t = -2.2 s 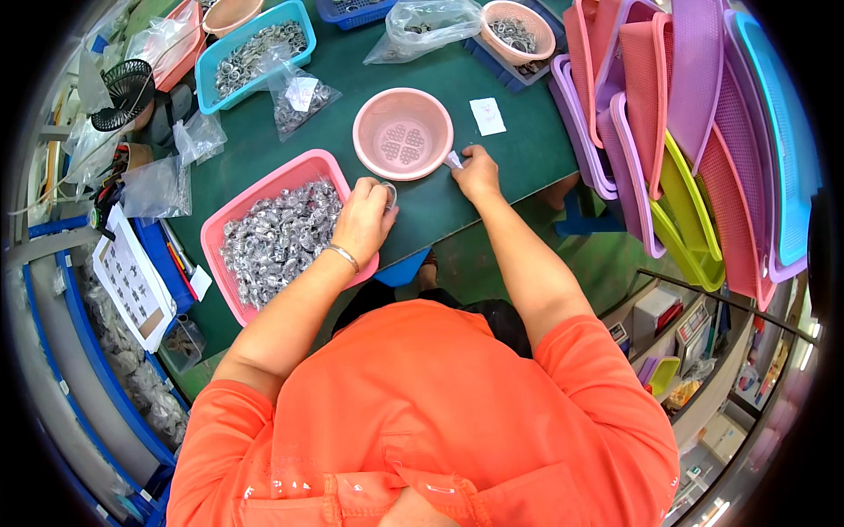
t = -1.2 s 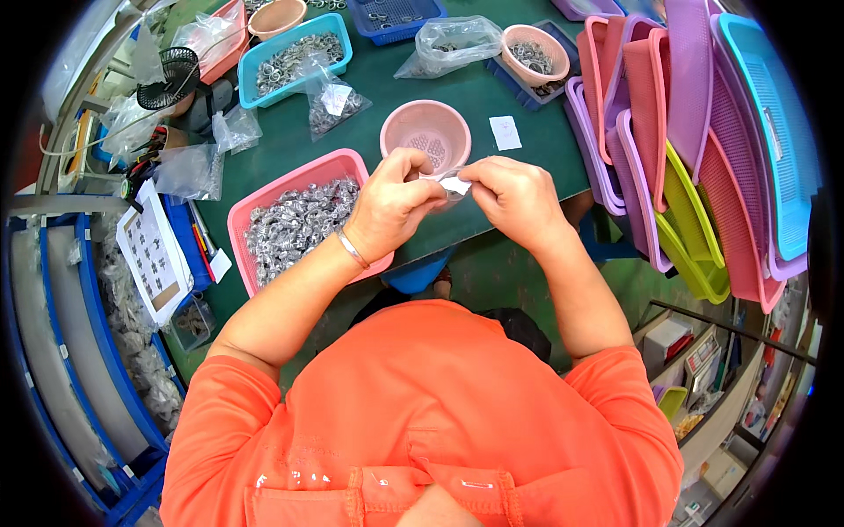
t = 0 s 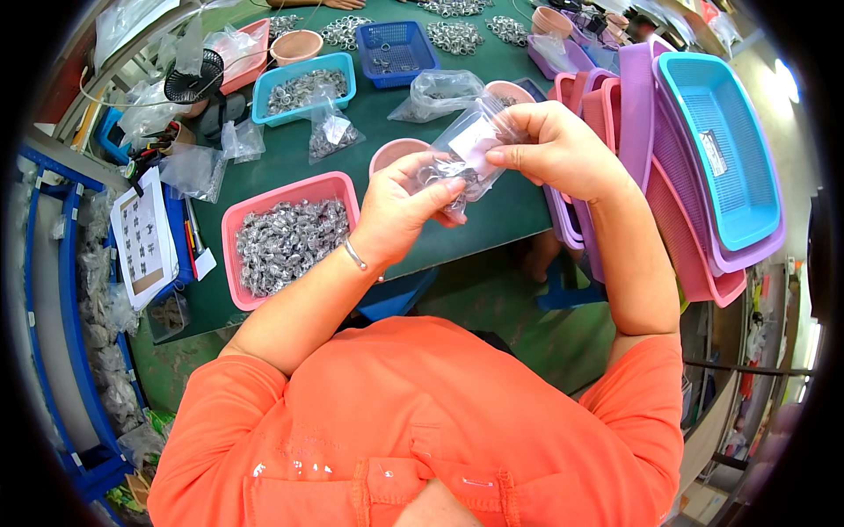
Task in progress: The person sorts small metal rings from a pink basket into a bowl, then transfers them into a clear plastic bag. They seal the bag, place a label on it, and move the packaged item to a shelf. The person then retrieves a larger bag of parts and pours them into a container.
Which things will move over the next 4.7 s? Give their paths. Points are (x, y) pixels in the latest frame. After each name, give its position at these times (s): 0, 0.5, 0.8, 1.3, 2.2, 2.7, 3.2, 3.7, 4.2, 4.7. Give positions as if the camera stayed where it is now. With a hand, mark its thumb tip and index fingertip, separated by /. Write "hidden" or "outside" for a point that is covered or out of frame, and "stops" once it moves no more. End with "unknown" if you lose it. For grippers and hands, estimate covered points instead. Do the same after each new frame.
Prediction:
small zip bag of metal rings: (464, 158) (465, 172) (450, 177) (348, 229) (275, 361) (248, 371) (295, 332) (345, 325) (324, 322) (307, 326)
white paper label: (475, 142) (474, 169) (453, 183) hidden hidden (257, 380) (298, 336) (351, 325) (337, 316) (319, 319)
left hand: (463, 189)/(459, 161) (457, 196)/(462, 167) (447, 203)/(448, 171) (349, 241)/(349, 218) (273, 367)/(265, 362) (264, 401)/(268, 370) (286, 374)/(305, 339) (314, 340)/(324, 328) (295, 341)/(304, 330) (280, 343)/(289, 328)
right hand: (495, 155)/(486, 144) (495, 159)/(484, 148) (477, 168)/(462, 148) (367, 214)/(365, 213) (279, 359)/(279, 357) (232, 343)/(240, 337) (337, 341)/(327, 329) (368, 342)/(362, 328) (338, 378)/(334, 344) (318, 389)/(316, 347)

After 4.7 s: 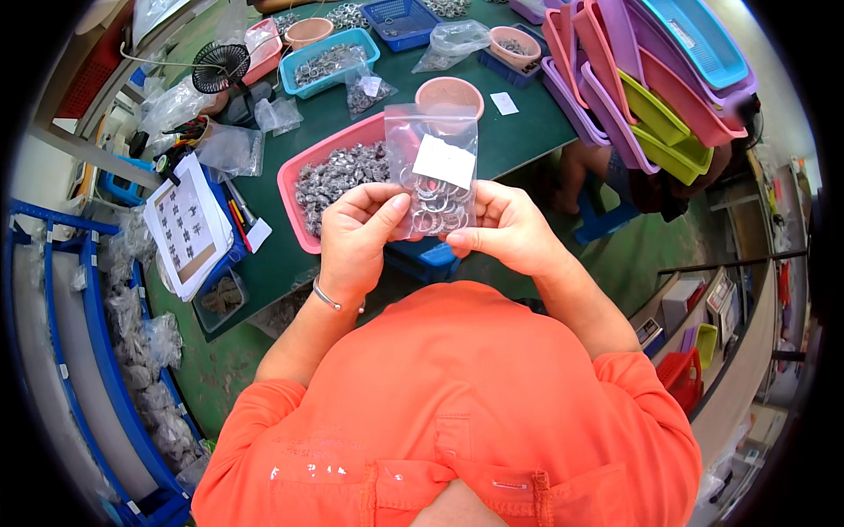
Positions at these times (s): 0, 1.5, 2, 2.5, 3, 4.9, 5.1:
small zip bag of metal rings: (433, 173) (392, 208) (400, 213) (400, 212) (401, 196) (631, 237) (646, 238)
white paper label: (444, 161) (387, 190) (398, 194) (398, 189) (409, 196) (633, 235) (647, 233)
left hand: (405, 199)/(407, 190) (389, 222)/(403, 216) (392, 224)/(409, 224) (394, 222)/(407, 218) (407, 241)/(403, 210) (629, 261)/(619, 244) (639, 254)/(630, 247)
right hand: (453, 235)/(439, 201) (415, 243)/(418, 237) (417, 250)/(431, 251) (419, 251)/(432, 250) (441, 245)/(431, 221) (648, 240)/(634, 240) (657, 238)/(643, 238)

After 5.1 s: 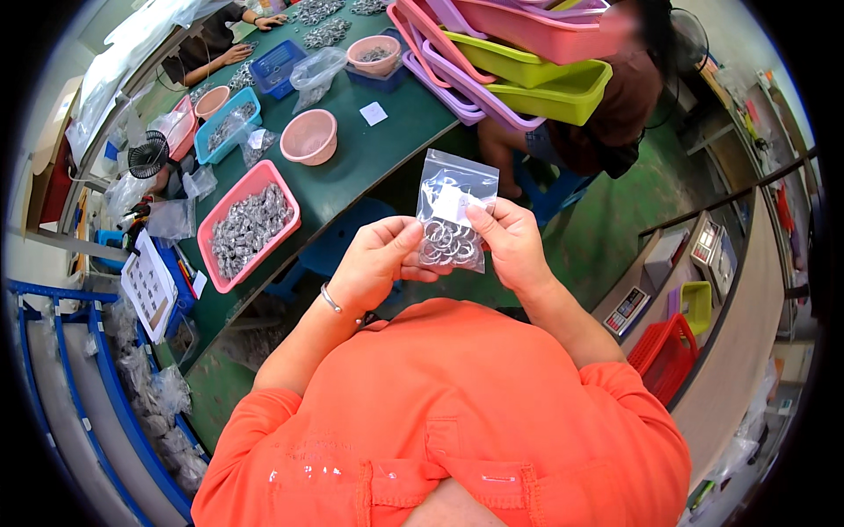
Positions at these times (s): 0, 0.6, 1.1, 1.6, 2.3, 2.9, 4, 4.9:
small zip bag of metal rings: (454, 212) (524, 216) (543, 247) (521, 213) (524, 210) (521, 213) (553, 276) (744, 252)
white paper label: (454, 206) (526, 223) (548, 244) (526, 220) (525, 211) (522, 215) (570, 285) (746, 251)
left hand: (429, 237)/(434, 230) (486, 257)/(484, 239) (487, 262)/(492, 246) (470, 241)/(469, 236) (467, 235)/(465, 230) (469, 252)/(461, 233) (482, 262)/(485, 254) (498, 200)/(496, 197)
right hand: (475, 207)/(462, 213) (527, 231)/(522, 224) (519, 266)/(520, 240) (517, 244)/(506, 214) (512, 259)/(500, 230) (500, 265)/(495, 226) (520, 273)/(524, 250) (731, 265)/(730, 262)

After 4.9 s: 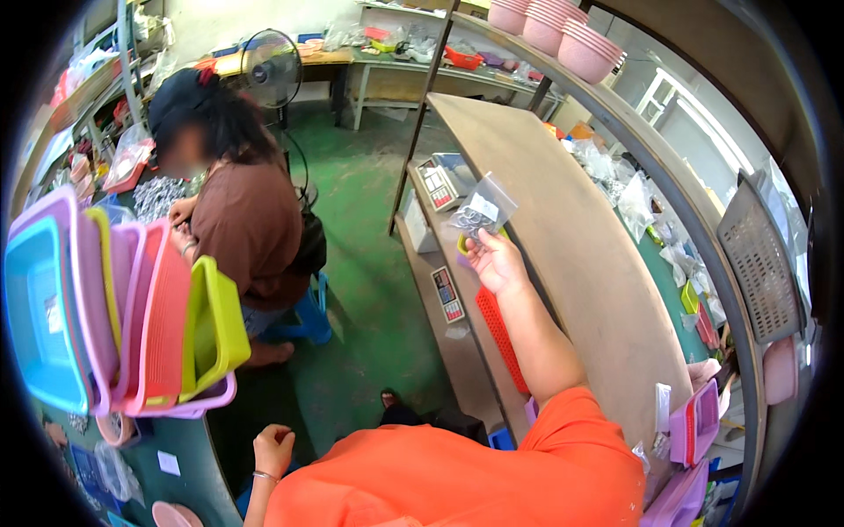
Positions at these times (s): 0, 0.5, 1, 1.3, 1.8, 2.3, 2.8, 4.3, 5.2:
small zip bag of metal rings: (483, 211) (475, 135) (461, 103) stops
white paper label: (484, 207) (476, 139) (468, 111) stops
round pink strainer bowl: (175, 516) (175, 516) (175, 516) (175, 516) (175, 516) (211, 498) (395, 230) (629, 17) (600, 35)
short stack of pink bowls: (588, 54) (588, 54) (588, 54) (588, 54) (588, 54) (588, 54) (588, 54) (618, 30) (593, 49)
tall stack of pink bowls: (509, 13) (509, 13) (509, 13) (509, 13) (509, 13) (509, 13) (509, 13) (509, 13) (520, 0)
left hand: (290, 435)/(287, 432) (292, 404)/(293, 407) (298, 404)/(300, 408) (330, 468)/(323, 473) (266, 523)/(276, 519) (223, 513)/(222, 506) (303, 383)/(304, 363) (550, 26)/(578, 2) outside
right hand: (482, 229)/(479, 226) (472, 144)/(469, 143) (401, 153)/(399, 153) (392, 295)/(393, 297) (370, 334)/(369, 333) (338, 420)/(329, 409) (409, 297)/(389, 289) (632, 46)/(638, 36) (607, 57)/(618, 35)

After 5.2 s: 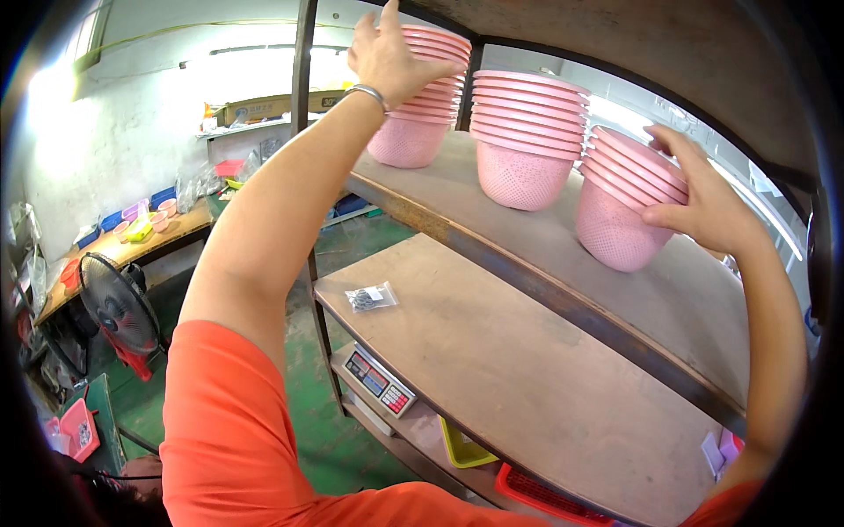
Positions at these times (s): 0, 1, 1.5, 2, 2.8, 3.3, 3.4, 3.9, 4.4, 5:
short stack of pink bowls: (628, 202) (628, 206) (623, 209) (629, 220) stops
tall stack of pink bowls: (417, 99) (391, 91) (387, 94) (386, 134) (386, 134) (386, 134) (386, 134) hidden hidden hidden
left hand: (460, 70)/outside (435, 121)/(360, 73) (428, 148)/(356, 106) (387, 174)/(363, 155) (545, 439)/(530, 399) (663, 525)/(686, 507) outside/(677, 520) outside/(670, 521) (711, 461)/(714, 452) (704, 462)/(706, 443)
right hand: (654, 212)/(654, 141) (659, 224)/(656, 145) (652, 218)/(648, 176) unknown

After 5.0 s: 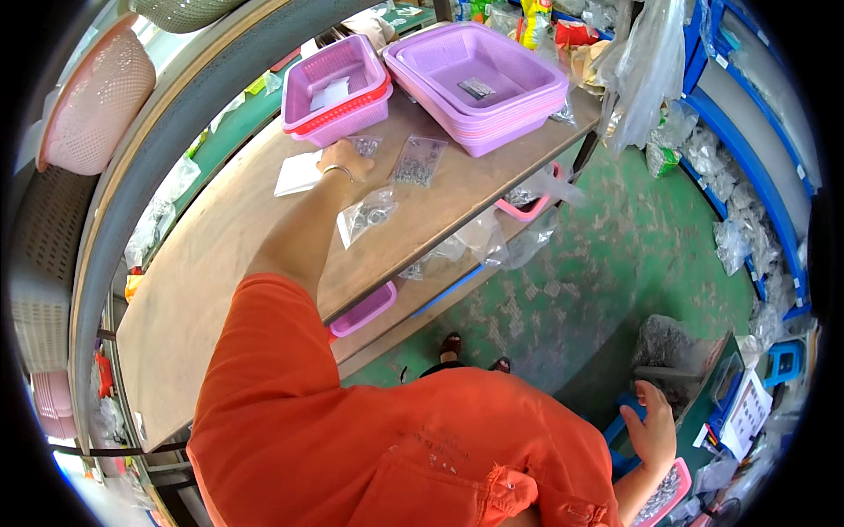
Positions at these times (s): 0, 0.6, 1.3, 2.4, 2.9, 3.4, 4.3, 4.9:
small clear bag of metal parts: (363, 146) (384, 146) (384, 146) (384, 146) (384, 146) (384, 146) hidden hidden
long clear bag of metal rings: (367, 216) (367, 216) (412, 211) (372, 173) (357, 188) stops
crumpled clear bag of parts: hidden hidden hidden (479, 225) (479, 225) (504, 227) (483, 229) (517, 236)
left hand: (368, 165)/(346, 150) (377, 198)/(372, 177) (405, 229)/(425, 209) (384, 189)/(373, 159) (505, 278)/(511, 248) (520, 246)/(506, 232) (473, 217)/(478, 226) (527, 221)/(541, 229)
right hand: (627, 412)/(642, 384) (607, 395)/(620, 368) (561, 336)/(570, 297) (638, 342)/(634, 342) (589, 270)/(604, 245) (523, 227)/(523, 225) (529, 175)/(526, 165) (540, 245)/(536, 238)

